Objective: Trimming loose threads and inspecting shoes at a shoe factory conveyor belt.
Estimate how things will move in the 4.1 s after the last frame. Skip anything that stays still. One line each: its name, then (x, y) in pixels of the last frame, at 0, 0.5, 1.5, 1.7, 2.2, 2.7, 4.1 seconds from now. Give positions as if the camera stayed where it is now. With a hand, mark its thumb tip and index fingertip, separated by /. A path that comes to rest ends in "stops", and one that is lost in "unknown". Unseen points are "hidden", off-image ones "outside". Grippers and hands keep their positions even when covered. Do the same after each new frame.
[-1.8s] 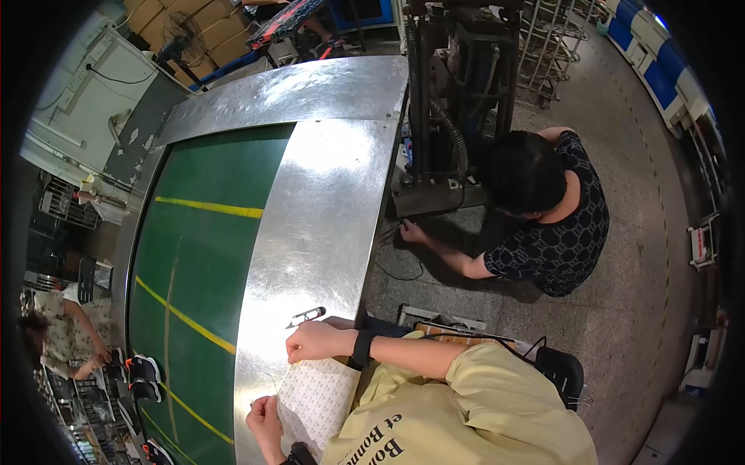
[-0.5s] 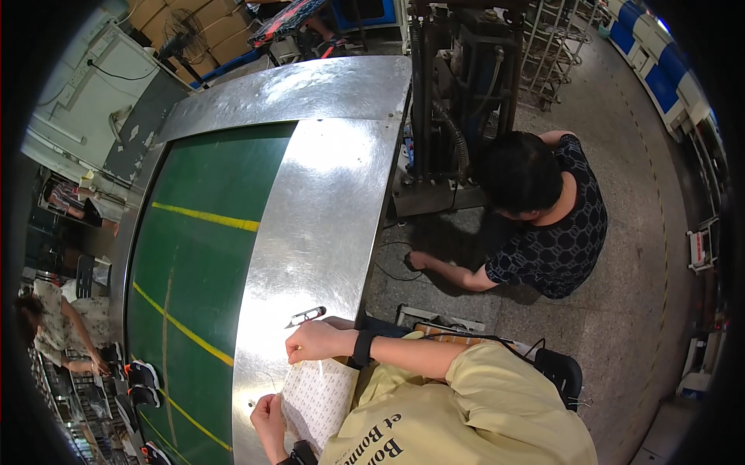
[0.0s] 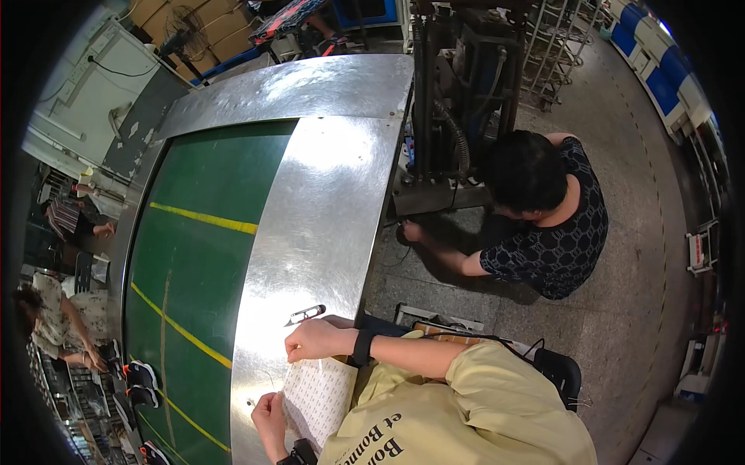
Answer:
white sticker sheet: (318, 399) (318, 398) (318, 395) (317, 397) (313, 396) (318, 393) (319, 382)

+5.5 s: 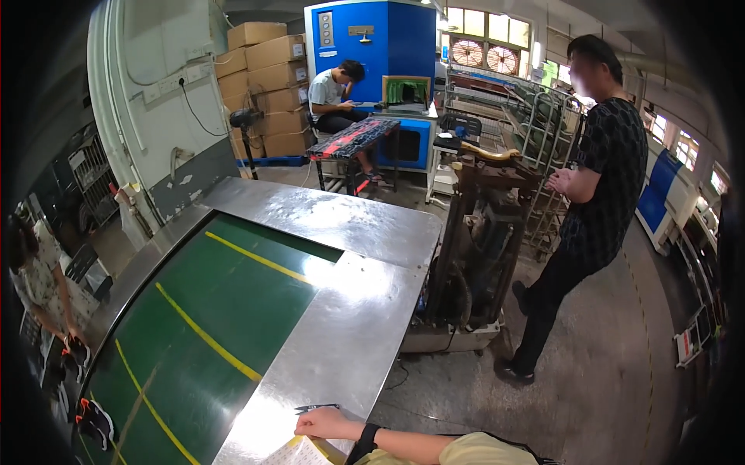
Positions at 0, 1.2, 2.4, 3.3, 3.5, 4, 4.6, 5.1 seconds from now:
white sticker sheet: (305, 455) outside stops
black thread snips: (317, 408) (315, 403) outside stops
right hand: (297, 432)/(303, 433) (339, 392)/(343, 386) (335, 401)/(335, 394) (319, 409)/(315, 406) (278, 410)/(275, 411) (261, 453)/(259, 455) outside outside

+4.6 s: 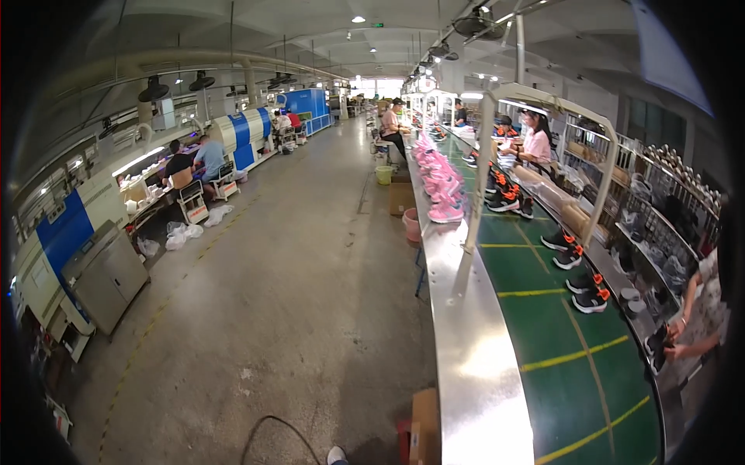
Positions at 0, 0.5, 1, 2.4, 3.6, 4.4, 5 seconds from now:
pair of pink sneakers: (446, 213) (446, 213) (446, 213) (446, 213) (449, 222) (392, 215) (289, 344)
pair of pink sneakers: hidden (453, 195) (453, 195) (453, 195) (451, 199) (423, 181) (424, 279)
left hand: outside (340, 429)/(344, 431) (341, 372)/(344, 378) (365, 232)/(364, 239) (455, 199)/(460, 199) (427, 190)/(430, 187) (438, 287)/(447, 286)
right hand: outside (427, 423)/(423, 423) (402, 407)/(403, 411) (390, 239)/(392, 244) (447, 228)/(458, 232) (382, 228)/(380, 239) (286, 347)/(269, 356)

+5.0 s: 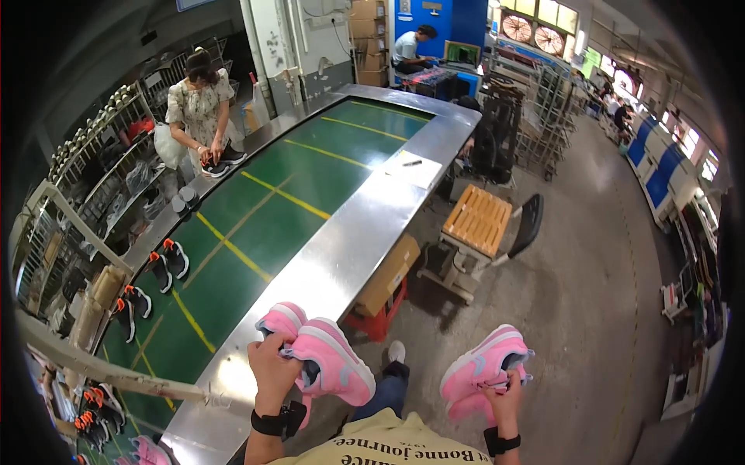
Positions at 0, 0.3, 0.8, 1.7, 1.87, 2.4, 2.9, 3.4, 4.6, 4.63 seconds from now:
pair of pink sneakers: (483, 372) (475, 265) (444, 156) (356, 104) (357, 103) (356, 99) (350, 95) (350, 95) hidden hidden
pair of pink sneakers: (317, 355) (335, 247) (320, 196) (330, 126) (334, 121) (337, 113) (336, 120) (336, 113) hidden hidden
left hand: (300, 351)/(293, 341) (322, 256)/(316, 249) (312, 215)/(306, 208) (320, 135)/(316, 135) (326, 126)/(321, 127) (338, 115)/(327, 114) (346, 132)/(344, 134) (362, 175)/(362, 176) (444, 369)/(439, 373) (444, 376)/(439, 380)
right hand: (481, 386)/(500, 375) (481, 287)/(493, 274) (460, 169)/(460, 158) (365, 115)/(361, 112) (365, 113)/(361, 110) (365, 114)/(360, 106) (359, 132)/(355, 127) (379, 148)/(377, 149) (402, 344)/(397, 345) (401, 348)/(397, 348)

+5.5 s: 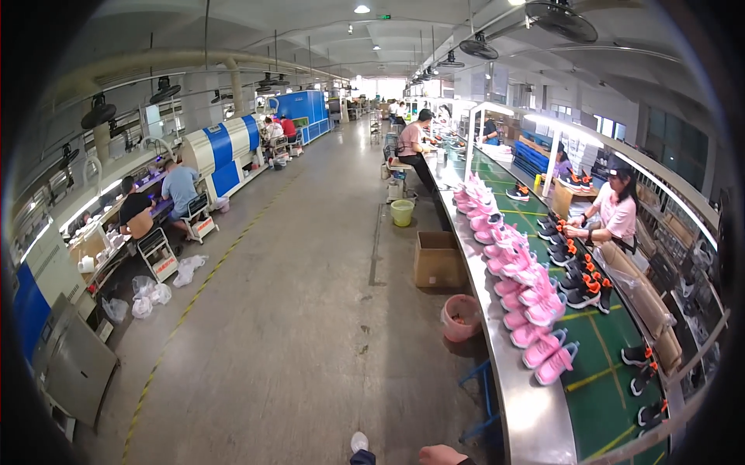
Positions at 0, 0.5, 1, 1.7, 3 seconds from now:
open cardboard box: (439, 260) (439, 260) (439, 260) (439, 260) (452, 288)
left hand: outside (314, 369)/(311, 370) (335, 338)/(333, 341) (375, 251)/(373, 256) (392, 260)/(389, 262)
right hand: (425, 461)/(422, 457) (446, 413)/(450, 413) (442, 315)/(442, 317) (433, 257)/(432, 260) (422, 293)/(425, 294)

